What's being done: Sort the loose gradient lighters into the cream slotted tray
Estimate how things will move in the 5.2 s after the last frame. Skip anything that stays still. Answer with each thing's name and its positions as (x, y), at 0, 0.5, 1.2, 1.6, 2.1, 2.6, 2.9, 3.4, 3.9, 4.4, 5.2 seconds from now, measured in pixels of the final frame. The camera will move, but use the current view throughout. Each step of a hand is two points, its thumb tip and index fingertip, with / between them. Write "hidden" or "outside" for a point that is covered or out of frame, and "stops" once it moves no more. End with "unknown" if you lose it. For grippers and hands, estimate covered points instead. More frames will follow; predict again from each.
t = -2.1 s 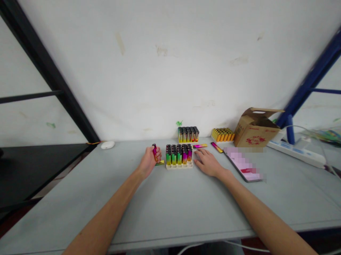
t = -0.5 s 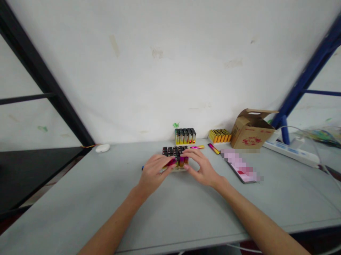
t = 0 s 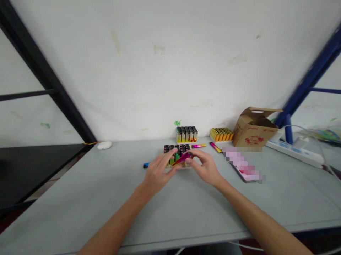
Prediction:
magenta-yellow gradient lighter: (181, 159) (192, 154) (189, 156) stops
blue-yellow gradient lighter: (148, 165) (148, 165) (155, 157) (153, 151) (150, 145) (177, 163) (177, 165) (203, 146) (209, 148) (208, 150) (206, 150)
left hand: (178, 167)/(175, 152) (156, 163)/(158, 158) (160, 161)/(161, 156) (158, 154)/(157, 144) (151, 147)/(153, 142) (178, 167)/(174, 155) (181, 170)/(175, 153) (162, 157)/(166, 152) (163, 158)/(169, 158) (165, 159)/(170, 164) (166, 160)/(170, 165)
right hand: (187, 159)/(185, 155) (193, 152)/(191, 150) (191, 158)/(189, 152) (192, 156)/(190, 153) (195, 154)/(192, 152) (181, 167)/(178, 157) (180, 169)/(177, 162) (198, 149)/(199, 148) (212, 138)/(207, 149) (208, 140)/(208, 154) (206, 142)/(206, 151)

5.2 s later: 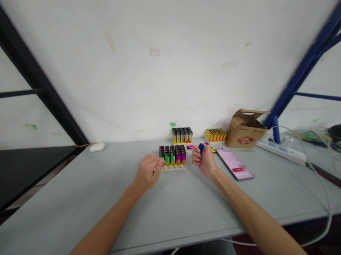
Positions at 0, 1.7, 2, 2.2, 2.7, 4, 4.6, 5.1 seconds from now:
blue-yellow gradient lighter: (201, 150) (163, 162) stops
left hand: (162, 161)/(166, 166) (164, 169)/(161, 150) (164, 169)/(159, 150) (165, 171)/(160, 150) (166, 170)/(161, 148) (165, 172)/(161, 152) (165, 172)/(161, 153) (162, 164)/(154, 144)
right hand: (200, 143)/(200, 151) (165, 163)/(162, 157) (175, 156)/(171, 145) (196, 147)/(192, 138) (192, 150)/(189, 148) (199, 135)/(195, 147) (197, 140)/(198, 149) (197, 138)/(192, 138)

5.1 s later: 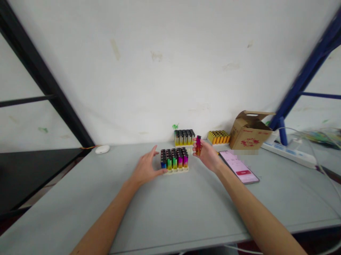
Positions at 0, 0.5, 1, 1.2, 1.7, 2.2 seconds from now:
magenta-yellow gradient lighter: (198, 146) (177, 164) (143, 146) (138, 150) (142, 151) (145, 155)
left hand: (164, 166)/(156, 146) (179, 177)/(177, 166) (149, 150)/(146, 146) (140, 148)/(141, 149) (138, 146)/(145, 145) (143, 147)/(146, 154)
right hand: (199, 140)/(195, 140) (177, 171)/(182, 165) (195, 145)/(192, 148) (196, 148)/(193, 152) (194, 151)/(191, 154) (195, 154)/(191, 157)

